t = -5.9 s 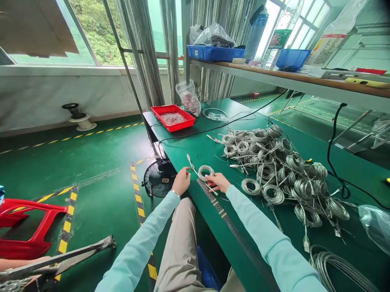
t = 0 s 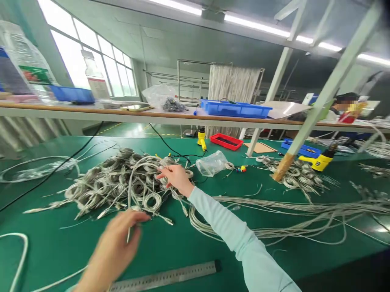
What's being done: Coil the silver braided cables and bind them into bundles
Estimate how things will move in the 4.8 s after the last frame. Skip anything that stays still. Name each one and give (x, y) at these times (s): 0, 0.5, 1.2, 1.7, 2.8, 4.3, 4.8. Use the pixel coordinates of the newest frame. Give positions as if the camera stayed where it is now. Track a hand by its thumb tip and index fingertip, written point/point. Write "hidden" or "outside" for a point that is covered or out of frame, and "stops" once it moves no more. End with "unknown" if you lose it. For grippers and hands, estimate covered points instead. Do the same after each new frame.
silver braided USB cable: (132, 188) (123, 223) (91, 230) (81, 238) hidden hidden hidden
left hand: (144, 223)/(145, 216) (130, 214)/(135, 214) (70, 217)/(79, 215) (45, 222)/(19, 230) unknown
right hand: (159, 168)/(155, 173) (156, 202)/(151, 198) (167, 227)/(165, 225) (139, 255)/(135, 263) outside outside unknown

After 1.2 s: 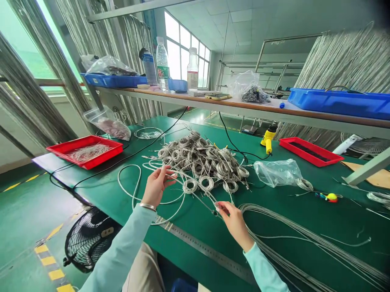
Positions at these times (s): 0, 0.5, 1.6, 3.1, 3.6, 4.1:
silver braided USB cable: (174, 180) (170, 182) (69, 241) outside outside (71, 266)
left hand: (167, 166)/(170, 167) (158, 164)/(148, 163) outside unknown
right hand: (219, 207)/(217, 204) (197, 215)/(193, 218) (141, 223)/(141, 220) (169, 232)/(171, 228) unknown

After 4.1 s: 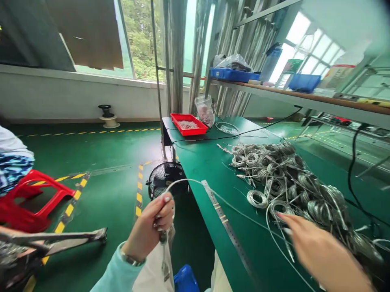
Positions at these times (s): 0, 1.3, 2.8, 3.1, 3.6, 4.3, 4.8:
silver braided USB cable: (183, 182) (156, 225) (173, 241) (175, 245) (173, 248) (130, 224) (177, 239)
left hand: (169, 197)/(167, 205) (151, 223)/(158, 234) (168, 230)/(173, 245) (167, 231)/(170, 250) (158, 238)/(150, 262) (120, 209)/(124, 212) (165, 225)/(173, 237)
right hand: (278, 227)/(269, 214) (196, 252)/(197, 267) (189, 202)/(187, 223) (191, 191)/(189, 213) (192, 175)/(193, 197) (209, 235)/(205, 239) (180, 202)/(175, 209)

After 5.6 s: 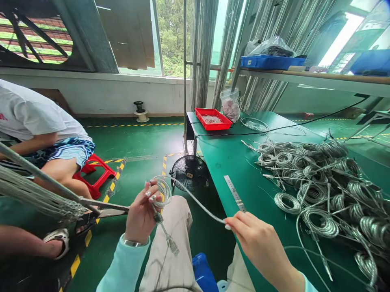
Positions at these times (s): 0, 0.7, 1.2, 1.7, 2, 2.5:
silver braided USB cable: (160, 192) (197, 216) (186, 203) (147, 190) (188, 204) (203, 211)
left hand: (149, 185)/(149, 182) (189, 204)/(194, 212) (175, 193)/(174, 194) (134, 184)/(138, 183) (191, 200)/(194, 204) (196, 206)/(198, 213)
right hand: (234, 224)/(226, 227) (202, 190)/(212, 194) (210, 195)/(213, 192) (243, 222)/(238, 221) (219, 221)/(219, 232) (226, 176)/(217, 186)

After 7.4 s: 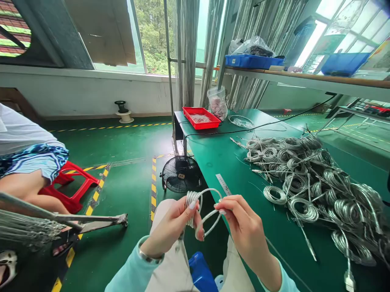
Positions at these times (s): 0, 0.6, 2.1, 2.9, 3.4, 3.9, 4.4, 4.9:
silver braided USB cable: (196, 208) (214, 231) (215, 225) (219, 236) (209, 239) (159, 207) (200, 218) (207, 227)
left hand: (198, 202)/(198, 212) (218, 252)/(213, 267) (209, 215)/(212, 221) (205, 218)/(210, 222) (195, 222)/(198, 232) (163, 198)/(162, 197) (203, 213)/(204, 221) (204, 222)/(207, 228)
right hand: (223, 208)/(216, 211) (239, 235)/(216, 225) (226, 199)/(224, 219) (233, 177)/(230, 190) (231, 180)/(227, 193) (231, 213)/(230, 217) (212, 195)/(212, 205) (212, 192)/(211, 204)

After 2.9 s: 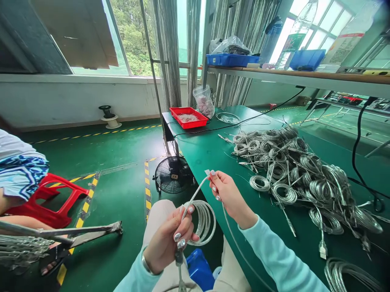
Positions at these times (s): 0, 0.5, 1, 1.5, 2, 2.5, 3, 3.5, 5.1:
silver braided USB cable: (199, 223) (191, 227) (143, 205) (181, 209) (187, 216) (187, 213) (158, 199) (184, 210) (185, 203)
left hand: (186, 209)/(191, 213) (176, 214)/(179, 222) (146, 196)/(147, 195) (183, 204)/(186, 212) (184, 212)/(188, 217) (177, 207)/(180, 209) (162, 194)/(164, 196) (186, 206)/(188, 216) (189, 207)/(189, 207)
right hand: (211, 169)/(211, 182) (210, 172)/(210, 185) (214, 203)/(214, 207) (192, 188)/(193, 197) (191, 185)/(193, 196) (191, 186)/(190, 194) (214, 210)/(210, 217) (196, 182)/(195, 195) (204, 207)/(204, 215)

